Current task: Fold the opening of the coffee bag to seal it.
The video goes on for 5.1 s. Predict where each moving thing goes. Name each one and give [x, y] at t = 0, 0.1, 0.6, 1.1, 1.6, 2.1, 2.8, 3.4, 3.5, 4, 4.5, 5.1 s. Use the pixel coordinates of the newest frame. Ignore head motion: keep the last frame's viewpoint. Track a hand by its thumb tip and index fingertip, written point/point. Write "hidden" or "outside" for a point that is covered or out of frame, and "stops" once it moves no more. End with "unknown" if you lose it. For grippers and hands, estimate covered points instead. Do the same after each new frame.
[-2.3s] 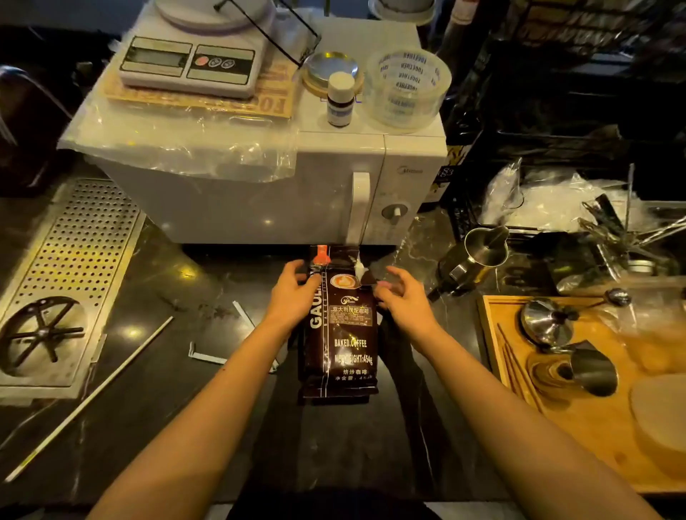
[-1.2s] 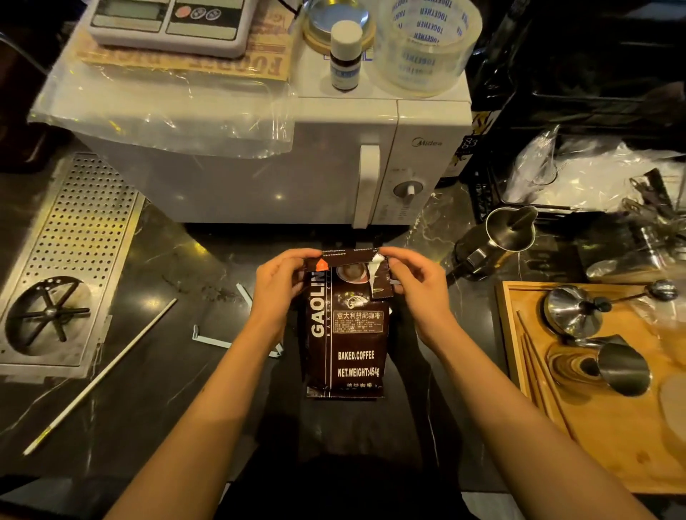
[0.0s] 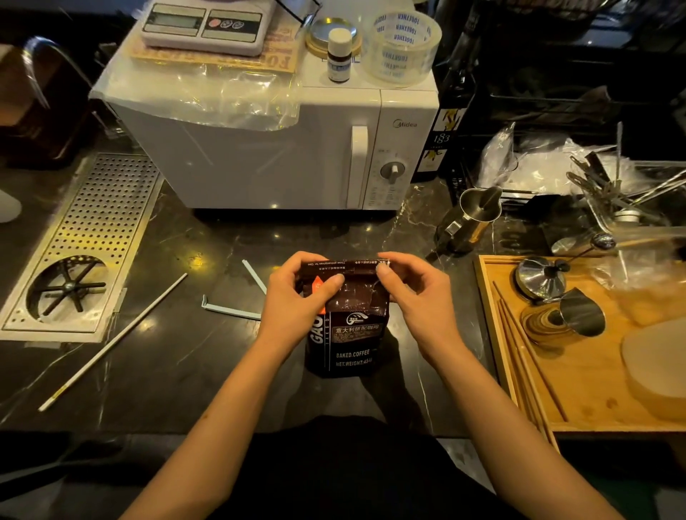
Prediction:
left hand: [340, 277]/[331, 266] [341, 279]/[329, 269] [345, 273]/[342, 268] [339, 259]/[329, 276] [335, 242]/[328, 262] [321, 242]/[328, 257] [334, 265]/[337, 258] [337, 276]/[338, 275] [338, 278]/[337, 275] [341, 279]/[340, 277] [326, 275]/[327, 273] [326, 284]/[324, 275]
right hand: [380, 267]/[377, 257] [377, 266]/[373, 262] [377, 272]/[380, 269] [360, 255]/[361, 262] [361, 235]/[366, 248] [370, 238]/[362, 246] [372, 252]/[366, 262] [357, 275]/[356, 273] [358, 275]/[356, 273] [354, 276]/[355, 276] [358, 271]/[374, 273] [378, 268]/[378, 269]

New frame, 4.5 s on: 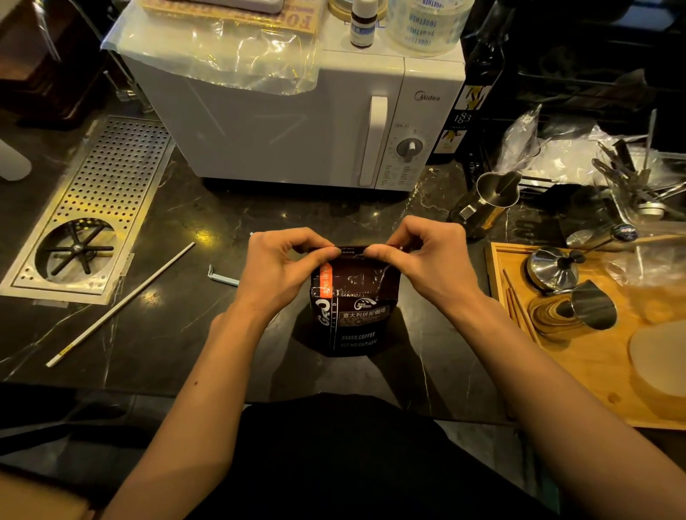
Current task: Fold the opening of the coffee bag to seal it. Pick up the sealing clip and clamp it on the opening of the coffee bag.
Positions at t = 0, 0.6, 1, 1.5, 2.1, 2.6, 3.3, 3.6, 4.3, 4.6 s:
dark brown coffee bag: [354, 301] [354, 301] [354, 303] [353, 302] [353, 301] [326, 311] [204, 331] [188, 331] [220, 316] [273, 295]
light blue sealing clip: [226, 279] [226, 279] [226, 279] [226, 279] [226, 279] [226, 279] [226, 279] [244, 281] [259, 237] [304, 216]
left hand: [335, 249]/[336, 247] [334, 258]/[334, 250] [332, 257]/[334, 249] [344, 266]/[344, 258] [334, 269]/[334, 254] [301, 288]/[299, 271] [167, 321]/[158, 303] [151, 323]/[140, 304] [197, 292]/[187, 273] [253, 267]/[251, 250]
right hand: [368, 247]/[384, 250] [389, 246]/[388, 247] [379, 266]/[383, 261] [381, 269]/[378, 259] [378, 265]/[382, 267] [347, 274]/[346, 273] [277, 275]/[276, 259] [278, 304]/[277, 281] [315, 263]/[311, 263] [357, 254]/[351, 246]

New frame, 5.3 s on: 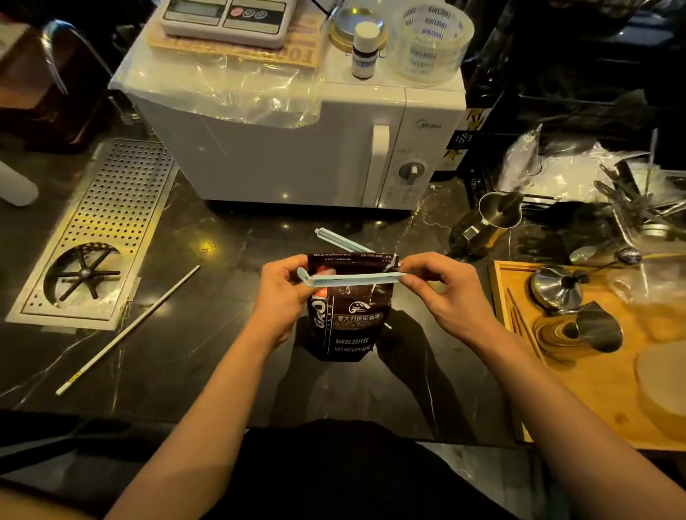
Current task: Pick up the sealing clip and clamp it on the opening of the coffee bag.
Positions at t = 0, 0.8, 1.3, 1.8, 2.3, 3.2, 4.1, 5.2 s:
light blue sealing clip: [352, 272] [344, 280] [337, 280] [338, 288] [336, 281] [334, 279] [335, 287] [330, 283]
left hand: [332, 276]/[334, 260] [331, 277]/[333, 259] [331, 272]/[332, 255] [334, 279]/[334, 265] [328, 290]/[299, 243] [301, 276]/[298, 265] [306, 284]/[297, 283] [320, 284]/[309, 273]
right hand: [403, 279]/[398, 271] [391, 277]/[393, 255] [384, 275]/[386, 256] [373, 282]/[373, 264] [372, 278]/[374, 261] [372, 277]/[373, 261] [371, 282]/[372, 266] [334, 280]/[334, 264]

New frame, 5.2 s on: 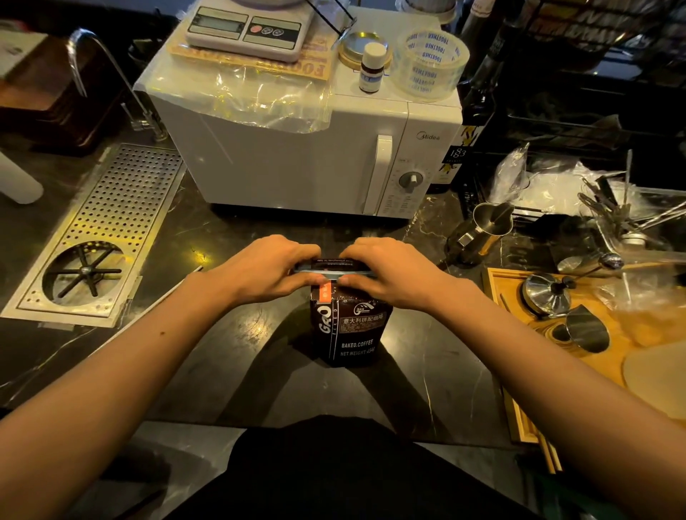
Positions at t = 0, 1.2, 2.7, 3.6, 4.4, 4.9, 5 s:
light blue sealing clip: [339, 273] [345, 270] [350, 273] stops
left hand: [327, 277]/[314, 270] [323, 276]/[312, 271] [342, 272]/[341, 261] [347, 267]/[347, 261] [338, 266]/[338, 263] [325, 266]/[324, 264] [324, 264]/[326, 264]
right hand: [339, 276]/[339, 262] [376, 274]/[372, 260] [368, 281]/[366, 263] [365, 266]/[363, 264] [375, 264]/[372, 263] [387, 263]/[382, 261] [388, 264]/[381, 261]

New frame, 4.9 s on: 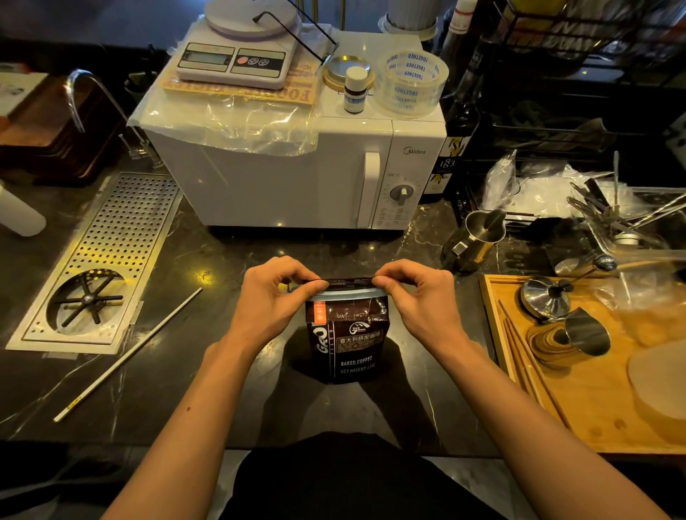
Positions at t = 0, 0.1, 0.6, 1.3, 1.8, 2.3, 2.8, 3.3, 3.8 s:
dark brown coffee bag: [347, 329] [348, 329] [348, 333] [346, 332] [347, 331] [346, 323] [347, 319] [348, 321] [345, 307]
light blue sealing clip: [346, 294] [347, 294] [346, 299] [344, 299] [342, 296] [340, 282] [340, 276] [339, 279] [338, 261]
left hand: [320, 284]/[318, 282] [318, 282]/[320, 282] [340, 293]/[339, 285] [342, 287]/[341, 286] [316, 287]/[315, 282] [326, 301]/[302, 265] [341, 335]/[315, 290] [339, 343]/[307, 293] [336, 327]/[306, 278]
right hand: [380, 278]/[376, 276] [382, 278]/[374, 276] [360, 286]/[357, 282] [358, 284]/[358, 285] [376, 285]/[373, 282] [367, 302]/[375, 267] [360, 314]/[376, 275] [356, 340]/[378, 293] [355, 327]/[380, 279]

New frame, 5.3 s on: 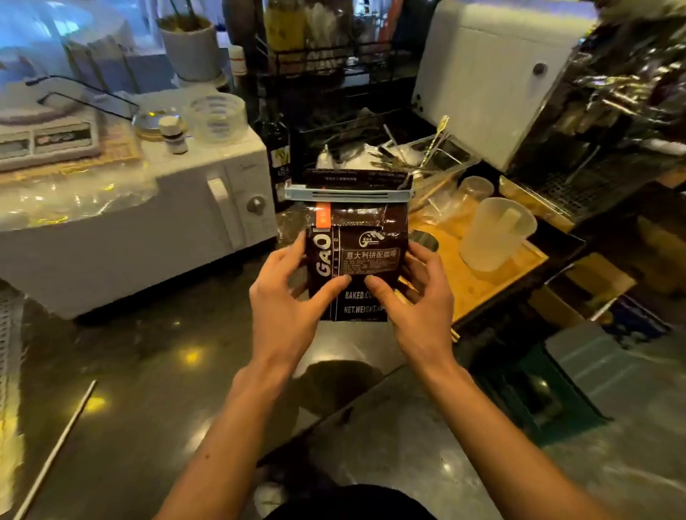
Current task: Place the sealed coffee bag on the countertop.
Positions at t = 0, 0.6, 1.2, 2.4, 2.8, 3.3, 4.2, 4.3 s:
dark brown coffee bag: [357, 247] outside outside outside outside outside outside outside
light blue sealing clip: [348, 194] outside outside outside outside outside outside outside
left hand: [355, 279]/[320, 225] outside outside outside outside outside outside outside
right hand: [376, 281]/[409, 243] outside outside outside outside outside outside outside

